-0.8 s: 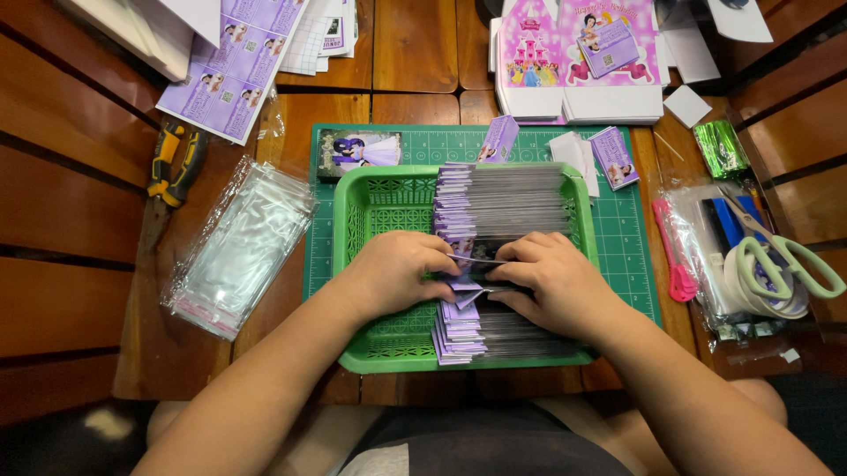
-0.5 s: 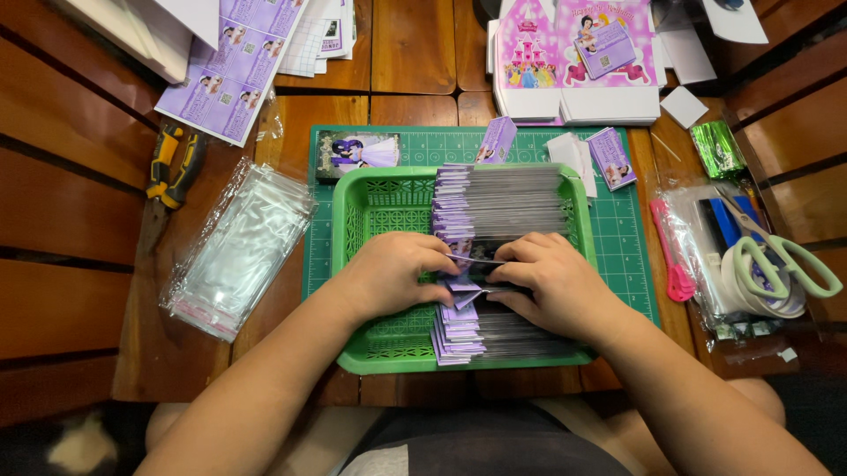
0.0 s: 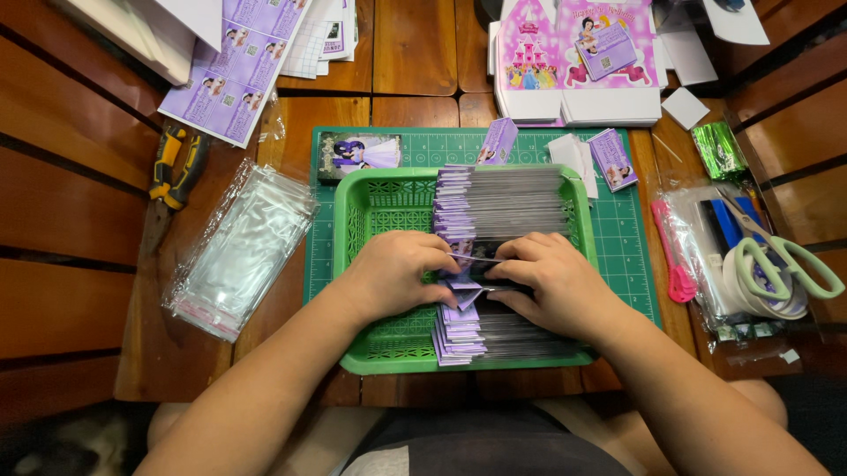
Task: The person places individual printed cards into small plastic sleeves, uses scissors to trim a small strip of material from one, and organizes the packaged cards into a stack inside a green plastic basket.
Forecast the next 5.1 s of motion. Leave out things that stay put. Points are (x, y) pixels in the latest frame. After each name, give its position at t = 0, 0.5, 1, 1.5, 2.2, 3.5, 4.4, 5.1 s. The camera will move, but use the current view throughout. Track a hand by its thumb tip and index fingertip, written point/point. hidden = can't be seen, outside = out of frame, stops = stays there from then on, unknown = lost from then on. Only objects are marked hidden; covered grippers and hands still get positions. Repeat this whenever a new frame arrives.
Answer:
sleeved card with purple header: (487, 290) (486, 273) (484, 261) stops
left hand: (456, 304)/(454, 274) (459, 291)/(451, 273) (452, 276)/(450, 268) (446, 288)/(450, 281) (444, 323)/(452, 310) (442, 325)/(445, 321) (445, 325)/(450, 321) (443, 318)/(452, 313)
right hand: (496, 295)/(496, 278) (499, 281)/(496, 269) (500, 261)/(499, 251) stops

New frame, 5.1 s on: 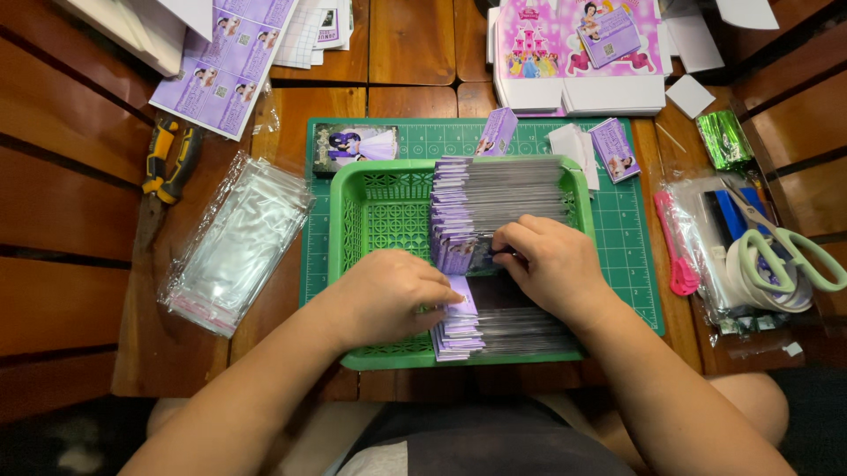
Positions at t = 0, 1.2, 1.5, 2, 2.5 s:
sleeved card with purple header: (498, 292) (481, 280) (480, 260) stops
left hand: (442, 311)/(450, 307) (458, 286)/(453, 283) (465, 308)/(448, 279) (445, 273)/(445, 265) (450, 292)/(450, 286)
right hand: (498, 257)/(501, 250) (482, 290)/(481, 276) (489, 268)/(482, 259) (491, 258)/(482, 254) (492, 258)/(483, 254)

